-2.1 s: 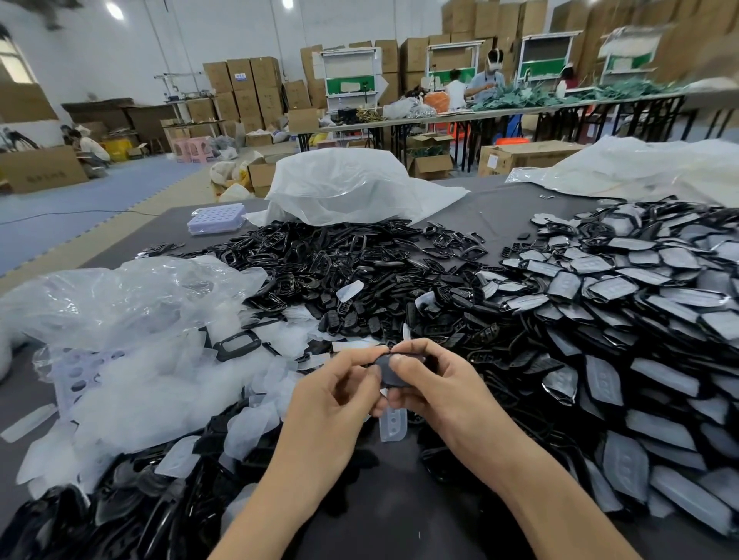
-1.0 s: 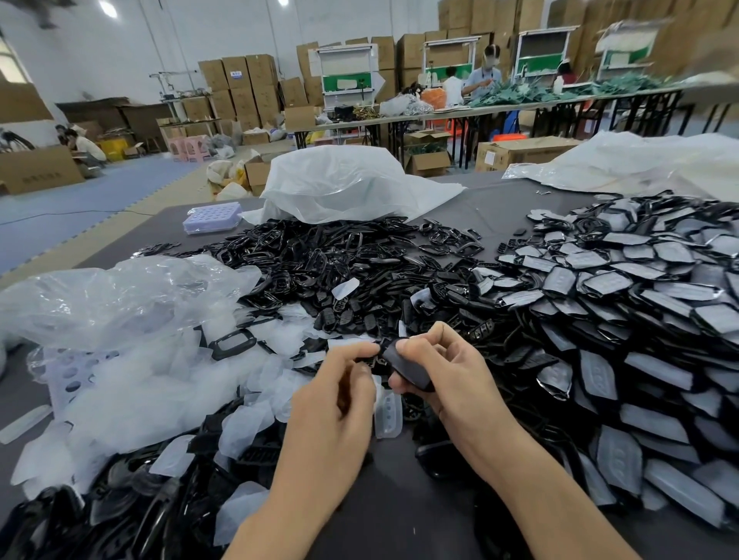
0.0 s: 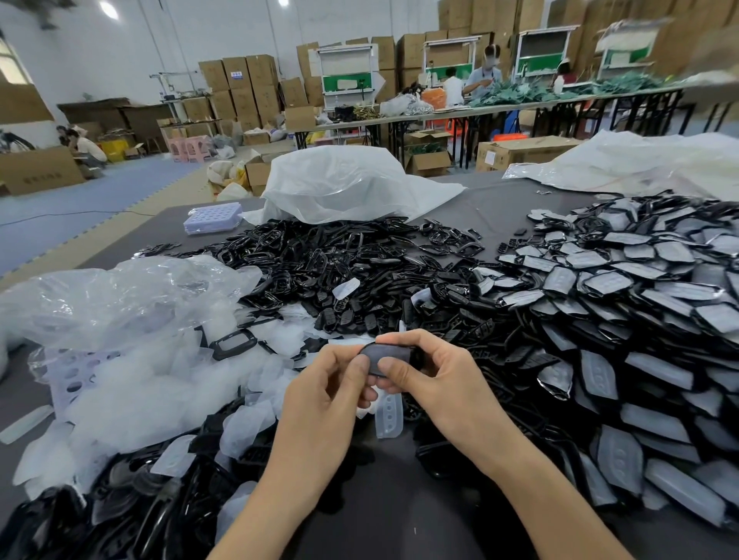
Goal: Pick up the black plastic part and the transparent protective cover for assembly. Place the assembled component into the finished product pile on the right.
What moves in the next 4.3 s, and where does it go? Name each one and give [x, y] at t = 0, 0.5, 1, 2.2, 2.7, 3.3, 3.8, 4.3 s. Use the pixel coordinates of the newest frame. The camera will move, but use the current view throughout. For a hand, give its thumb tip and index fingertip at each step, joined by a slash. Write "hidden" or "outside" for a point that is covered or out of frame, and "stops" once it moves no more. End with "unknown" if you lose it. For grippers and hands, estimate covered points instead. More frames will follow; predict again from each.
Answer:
crumpled clear plastic bag: [125, 300] [125, 300] [125, 300] [125, 300] [125, 300] [125, 300] [108, 293] [146, 279]
left hand: [361, 359]/[379, 363] [367, 377]/[401, 342] [382, 362]/[394, 353] [402, 430]/[391, 402] [355, 387]/[346, 375] [338, 347]/[346, 334] [251, 255]/[261, 256] [261, 257]/[272, 262]
right hand: [379, 360]/[375, 341] [377, 364]/[379, 356] [384, 358]/[377, 354] [510, 274]/[528, 236] [391, 359]/[394, 344] [373, 332]/[365, 309] [317, 255]/[315, 236] [328, 241]/[337, 239]

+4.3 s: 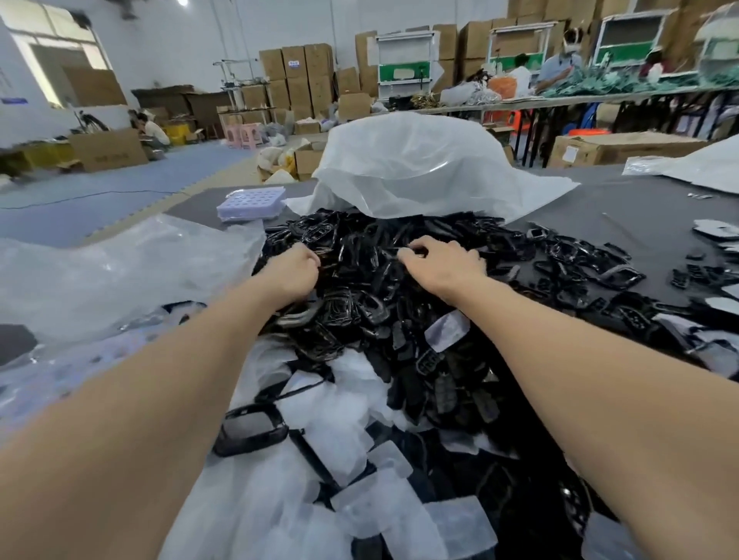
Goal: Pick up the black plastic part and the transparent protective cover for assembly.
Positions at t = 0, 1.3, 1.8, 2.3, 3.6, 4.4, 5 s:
small black button insert: hidden hidden [385, 516] outside outside hidden hidden
bunch of black plastic frames: [358, 271] outside outside stops
left hand: [304, 261]/[319, 270] [201, 357]/[243, 367] [355, 459]/[415, 435] outside outside outside outside
right hand: [401, 247]/[411, 243] [422, 496]/[383, 519] unknown

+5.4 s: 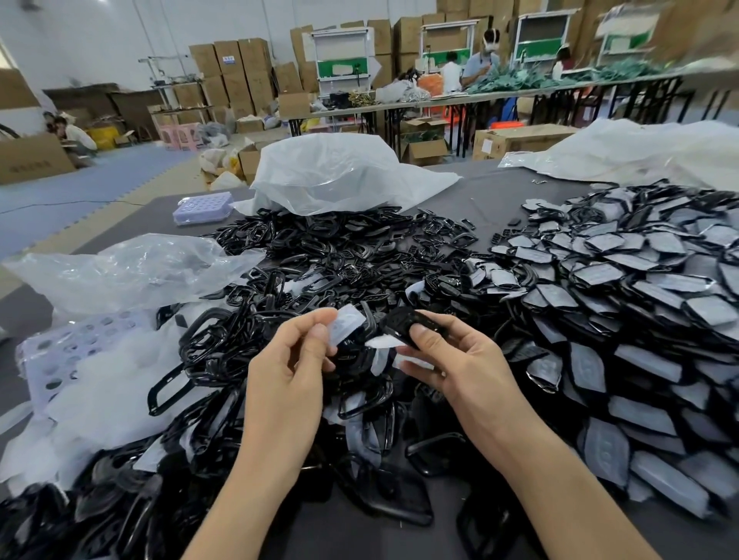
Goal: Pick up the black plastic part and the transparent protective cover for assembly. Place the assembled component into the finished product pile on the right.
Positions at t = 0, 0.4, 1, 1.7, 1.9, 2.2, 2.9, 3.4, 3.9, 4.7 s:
black plastic shell: [412, 327] [409, 326] [389, 348] [390, 349] [389, 348] [400, 357] [418, 358] [399, 365] [480, 275] hidden
translucent protective cover: [345, 324] [383, 352] [371, 355] [383, 351] [382, 349] [393, 359] [416, 361] [398, 368] [480, 277] hidden
left hand: [323, 326]/[339, 310] [365, 345]/[386, 333] [359, 351]/[353, 348] [363, 353]/[371, 350] [363, 351]/[374, 350] [374, 357]/[388, 349] [413, 402]/[437, 382] [376, 356]/[384, 354] [386, 369]/[389, 343] [359, 385]/[356, 361]
right hand: [414, 330]/[407, 318] [405, 333]/[404, 323] [390, 341]/[372, 329] [386, 343]/[376, 332] [393, 338]/[375, 331] [386, 349]/[380, 344] [404, 342]/[429, 356] [381, 342]/[389, 355] [488, 284]/[489, 252] [373, 362]/[364, 335]

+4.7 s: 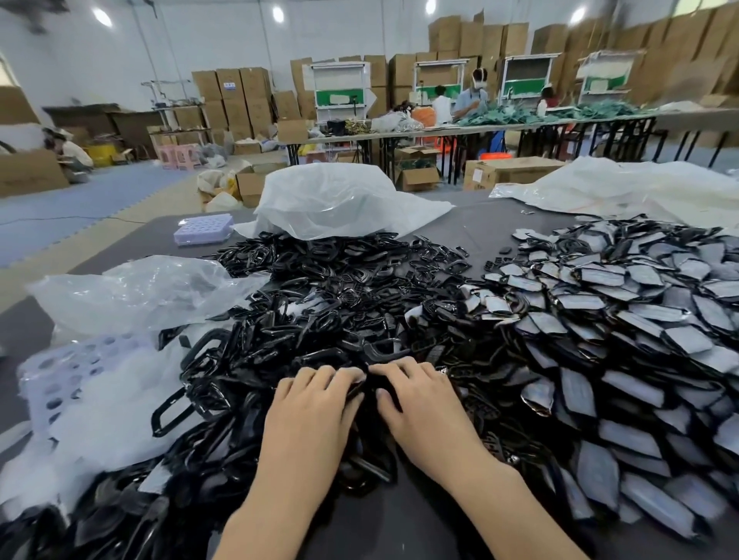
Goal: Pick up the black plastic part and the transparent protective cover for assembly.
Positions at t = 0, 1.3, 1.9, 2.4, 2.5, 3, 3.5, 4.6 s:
black plastic shell: hidden [374, 371] [422, 340] [447, 319] [450, 319] [449, 323] [431, 334] [387, 363]
left hand: [362, 407]/[359, 383] [373, 383]/[370, 358] [386, 415]/[394, 405] [381, 388]/[380, 402] [373, 381]/[372, 372] [452, 413]/[430, 388] [394, 369]/[390, 375] [375, 367]/[383, 357]
right hand: [376, 384]/[367, 358] [381, 371]/[394, 373] [428, 348]/[430, 338] [461, 333]/[458, 320] [465, 333]/[461, 322] [461, 332]/[458, 319] [446, 335]/[441, 321] [391, 363]/[385, 352]

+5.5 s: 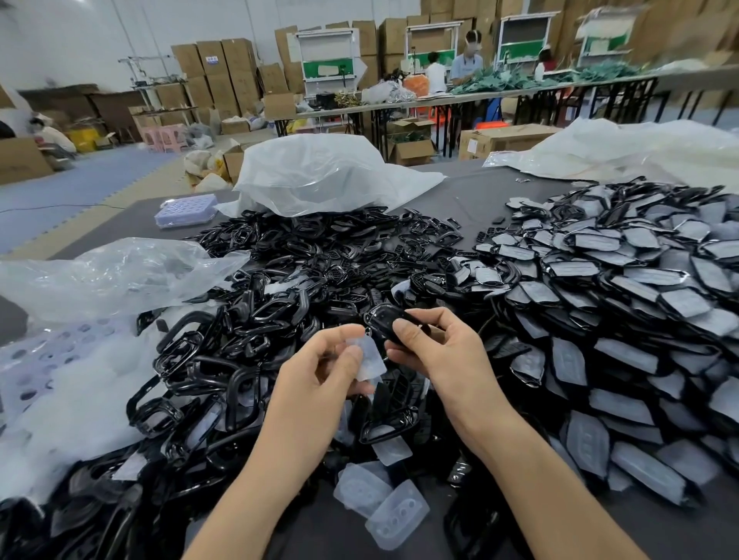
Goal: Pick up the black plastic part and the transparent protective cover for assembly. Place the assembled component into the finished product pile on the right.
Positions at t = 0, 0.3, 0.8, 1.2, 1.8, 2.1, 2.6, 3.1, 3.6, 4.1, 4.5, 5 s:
black plastic shell: [393, 323] [375, 325] [382, 322] [367, 330] [353, 343] [374, 338] [377, 338] [386, 349] [398, 346] [407, 341] [384, 357] [450, 272]
translucent protective cover: [366, 358] [364, 345] [373, 352] [367, 351] [352, 346] [369, 339] [371, 340] [382, 351] [396, 347] [406, 342] [384, 360] [452, 272]
left hand: [356, 348]/[367, 332] [354, 351]/[348, 335] [353, 345]/[367, 337] [351, 340]/[353, 339] [334, 336]/[336, 323] [350, 345]/[354, 338] [353, 346]/[354, 341] [364, 354]/[371, 349] [375, 371]/[395, 353] [391, 381]/[420, 370] [363, 347]/[375, 344] [360, 346]/[369, 334]
right hand: [396, 322]/[401, 314] [380, 334]/[384, 324] [385, 329]/[389, 321] [375, 336]/[377, 332] [363, 332]/[355, 337] [373, 333]/[370, 325] [377, 331]/[366, 327] [366, 342]/[366, 335] [386, 332]/[404, 342] [395, 322]/[417, 337] [367, 336]/[377, 347] [458, 281]/[447, 264]

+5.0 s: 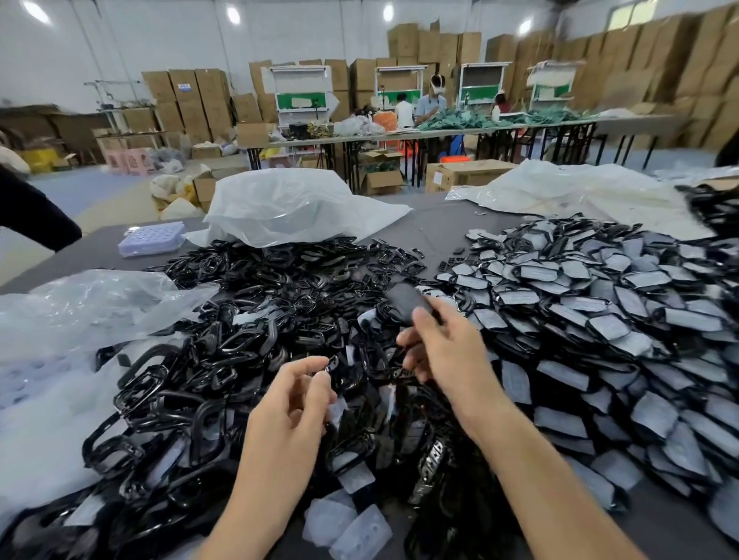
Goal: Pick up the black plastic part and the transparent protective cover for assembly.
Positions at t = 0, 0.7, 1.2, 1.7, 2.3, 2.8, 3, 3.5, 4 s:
black plastic shell: hidden hidden [376, 363] [368, 351] [349, 361] [344, 363] [340, 368] [309, 377] [383, 336]
small black button insert: hidden hidden [308, 383] [314, 383] [312, 378] [308, 377] [321, 375] [309, 377] hidden
left hand: [324, 376]/[333, 364] [349, 426]/[331, 410] [323, 383]/[327, 372] [303, 368]/[316, 339] [310, 383]/[330, 358] [310, 376]/[316, 360] [315, 371]/[318, 364] [304, 369]/[299, 350] [356, 430]/[340, 413]
right hand: [416, 312]/[406, 296] [359, 368]/[357, 344] [376, 367]/[362, 356] [365, 354]/[371, 330] [367, 354]/[351, 348] [363, 356]/[349, 349] [354, 362]/[340, 351] [328, 369]/[311, 358] [383, 338]/[383, 329]

